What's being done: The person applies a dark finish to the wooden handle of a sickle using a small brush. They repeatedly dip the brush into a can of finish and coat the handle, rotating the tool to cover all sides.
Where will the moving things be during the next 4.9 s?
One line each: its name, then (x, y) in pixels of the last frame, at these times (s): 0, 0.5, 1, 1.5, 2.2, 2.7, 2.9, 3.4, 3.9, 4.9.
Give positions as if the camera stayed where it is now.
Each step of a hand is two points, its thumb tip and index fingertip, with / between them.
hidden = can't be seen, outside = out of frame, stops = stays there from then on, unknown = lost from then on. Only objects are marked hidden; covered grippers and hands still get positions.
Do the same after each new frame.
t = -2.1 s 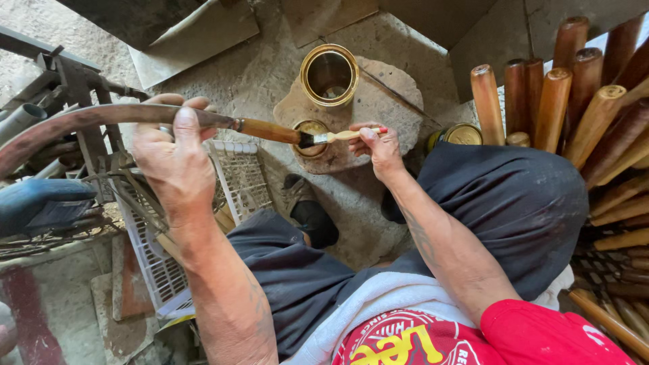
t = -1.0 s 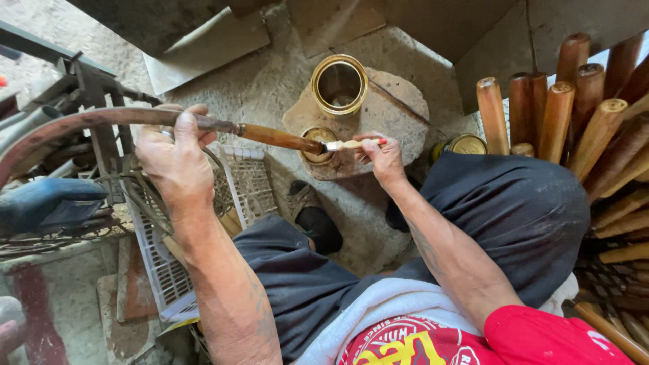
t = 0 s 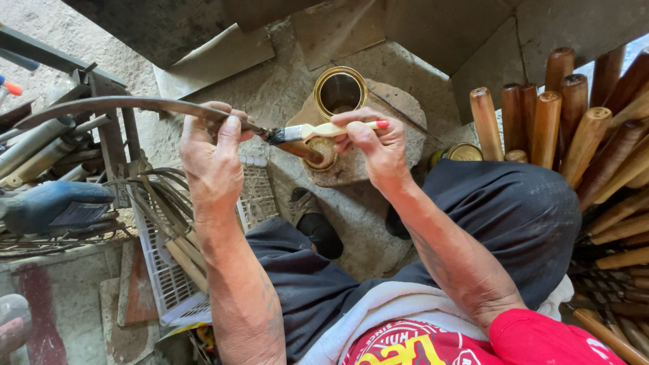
sickle with wooden handle: (203, 112) (212, 112) (202, 119) (183, 123) (187, 123) (244, 103) (252, 102) (254, 93) (259, 91) (232, 109)
small red-tipped paintbrush: (324, 130) (336, 135) (335, 144) (352, 156) (354, 152) (361, 87) (353, 88) (386, 82) (395, 91) (394, 108)
left hand: (235, 117)/(230, 108) (246, 115)/(235, 106) (225, 119)/(216, 103) (200, 117)/(190, 109) (203, 116)/(191, 108) (265, 113)/(251, 97) (276, 109)/(246, 92) (275, 94)/(244, 82) (281, 92)/(249, 74) (256, 125)/(226, 90)
right hand: (355, 126)/(339, 123) (370, 131)/(354, 128) (361, 136)/(348, 136) (365, 144)/(356, 144) (370, 142)/(360, 140) (359, 81)/(356, 77) (344, 84)/(342, 85) (395, 68)/(387, 69) (409, 83)/(401, 82) (421, 103)/(410, 100)

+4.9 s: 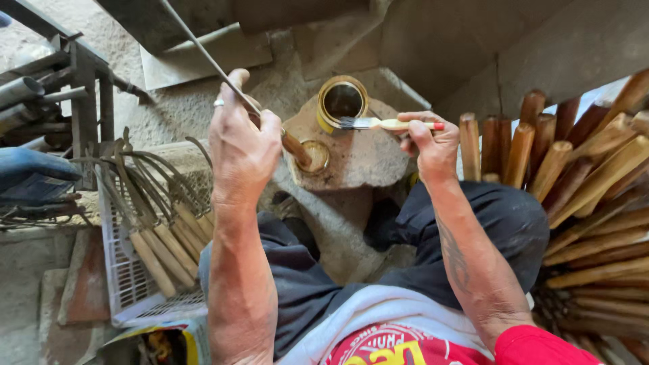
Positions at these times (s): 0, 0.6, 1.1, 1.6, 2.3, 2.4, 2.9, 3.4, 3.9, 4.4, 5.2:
sickle with wooden handle: (241, 96) (230, 108) (213, 106) (195, 106) (247, 103) (250, 99) (266, 98) (259, 103) (225, 101) (202, 98) (224, 95)
small red-tipped paintbrush: (387, 124) (330, 141) (340, 163) (344, 168) (332, 155) (335, 151) (351, 134) (344, 146) (333, 156) (341, 167) (338, 158)
left hand: (263, 116)/(239, 77) (246, 121)/(224, 79) (220, 115)/(204, 82) (203, 117)/(188, 85) (262, 118)/(257, 107) (267, 118)/(262, 107) (280, 116)/(275, 106) (271, 118)/(271, 109) (243, 111)/(240, 103) (217, 105)/(213, 98) (239, 105)/(237, 98)
right hand: (412, 122)/(402, 119) (364, 140)/(350, 135) (358, 156)/(348, 154) (356, 160)/(348, 157) (348, 151)/(338, 148) (353, 147)/(341, 144) (385, 134)/(370, 129) (374, 143)/(360, 139) (355, 151)/(344, 148) (351, 157)/(344, 155) (352, 152)/(342, 149)

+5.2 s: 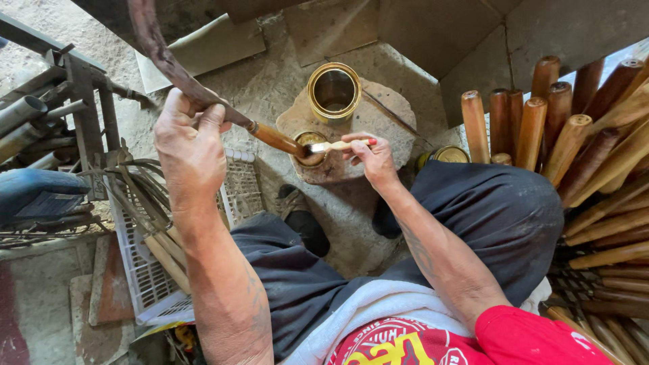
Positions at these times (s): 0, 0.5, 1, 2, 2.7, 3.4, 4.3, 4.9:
sickle with wooden handle: (203, 96) (257, 99) (244, 93) (184, 94) (210, 96) (224, 98) (181, 102) (211, 100)
small red-tipped paintbrush: (338, 146) (339, 133) (343, 125) (342, 150) (347, 145) (345, 148) (330, 147) (316, 122)
left hand: (220, 104)/(217, 97) (265, 111)/(263, 103) (259, 106)/(257, 99) (208, 93)/(195, 91) (233, 94)/(218, 82) (243, 99)/(231, 85) (200, 105)/(193, 90) (234, 106)/(222, 88)
right hand: (351, 138)/(341, 135) (366, 129)/(352, 125) (377, 123)/(363, 118) (353, 137)/(344, 136) (357, 134)/(348, 133) (355, 136)/(347, 135) (341, 137)/(331, 135) (349, 120)/(333, 116)

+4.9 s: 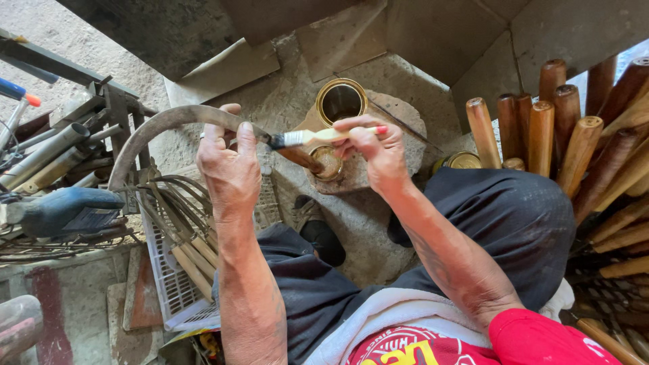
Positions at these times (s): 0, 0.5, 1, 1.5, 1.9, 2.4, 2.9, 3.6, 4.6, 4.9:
sickle with wooden handle: (227, 121) (234, 117) (238, 116) (215, 116) (194, 120) (183, 124) (208, 116) (212, 123) (202, 119) (225, 116)
small red-tipped paintbrush: (326, 136) (338, 137) (347, 142) (345, 150) (358, 164) (358, 162) (360, 161) (359, 161) (345, 161) (340, 164)
left hand: (248, 125)/(237, 110) (257, 126)/(252, 123) (264, 126)/(261, 122) (241, 116)/(237, 115) (214, 112)/(213, 116) (203, 114)/(205, 120) (228, 109)/(227, 111) (229, 120)/(225, 108) (216, 122)/(217, 116) (238, 122)/(237, 116)
right hand: (357, 132)/(342, 129) (375, 135)/(360, 132) (377, 133)/(365, 130) (369, 140)/(358, 138) (371, 150)/(361, 150) (370, 152)/(360, 152) (370, 150)/(362, 150) (372, 148)/(363, 148) (350, 152)/(343, 150) (347, 156)/(341, 153)

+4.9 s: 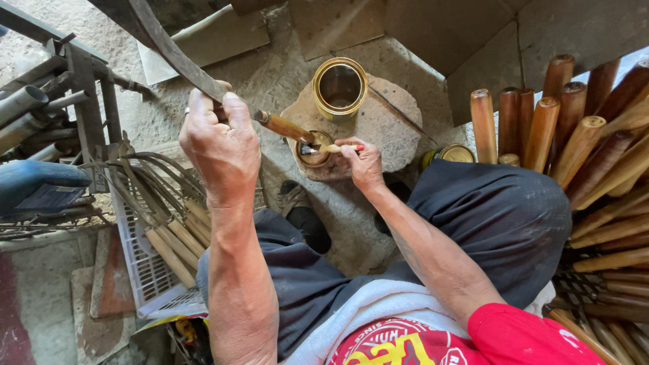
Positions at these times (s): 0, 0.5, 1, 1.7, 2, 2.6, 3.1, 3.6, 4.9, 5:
sickle with wooden handle: (212, 88) (226, 87) (228, 85) (213, 89) (212, 91) (209, 92) (202, 89) (206, 84) (196, 84) (200, 87)
small red-tipped paintbrush: (331, 149) (327, 160) (325, 158) (336, 148) (338, 139) (344, 136) (339, 142) (334, 123) (323, 114) (324, 120)
left hand: (227, 96)/(226, 89) (238, 92)/(234, 87) (240, 92)/(237, 87) (229, 97)/(227, 92) (228, 99)/(228, 97) (223, 96)/(220, 92) (216, 94)/(216, 90) (219, 88)/(215, 85) (217, 95)/(220, 88) (220, 96)/(223, 90)
right hand: (338, 141)/(333, 138) (336, 160)/(329, 155) (331, 155)/(328, 152) (342, 150)/(337, 143) (345, 143)/(341, 136) (349, 134)/(341, 129) (348, 132)/(340, 130) (365, 119)/(351, 115) (360, 115)/(346, 110) (354, 118)/(341, 113)

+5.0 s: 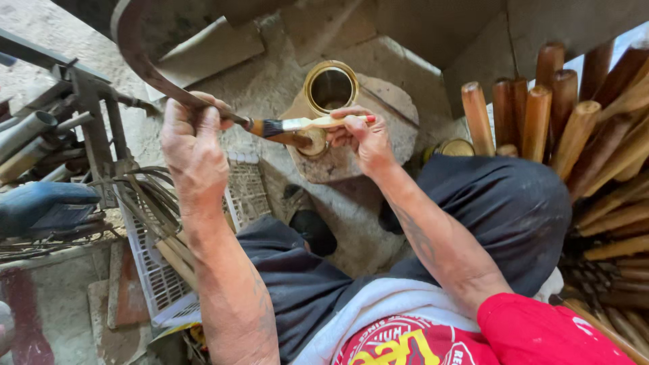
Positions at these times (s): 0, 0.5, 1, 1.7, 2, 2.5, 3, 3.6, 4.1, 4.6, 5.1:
sickle with wooden handle: (192, 100) (169, 98) (172, 105) (177, 111) (182, 109) (198, 102) (218, 96) (233, 92) (237, 88) (234, 84) (229, 84)
small red-tipped paintbrush: (318, 123) (349, 143) (319, 144) (338, 143) (339, 144) (336, 149) (319, 156) (328, 146) (331, 145) (341, 135) (344, 139)
left hand: (212, 108)/(214, 102) (186, 100)/(185, 98) (190, 108)/(183, 104) (194, 114)/(184, 92) (201, 112)/(184, 88) (222, 105)/(194, 78) (243, 101)/(213, 71) (254, 95)/(222, 63) stops
right hand: (348, 118)/(335, 115) (362, 138)/(353, 136) (331, 145)/(321, 142) (358, 140)/(348, 137) (351, 149)/(344, 144) (348, 146)/(340, 143) (317, 158)/(312, 153) (331, 152)/(327, 146) (338, 156)/(327, 150) (349, 134)/(344, 131) (358, 135)/(350, 132)

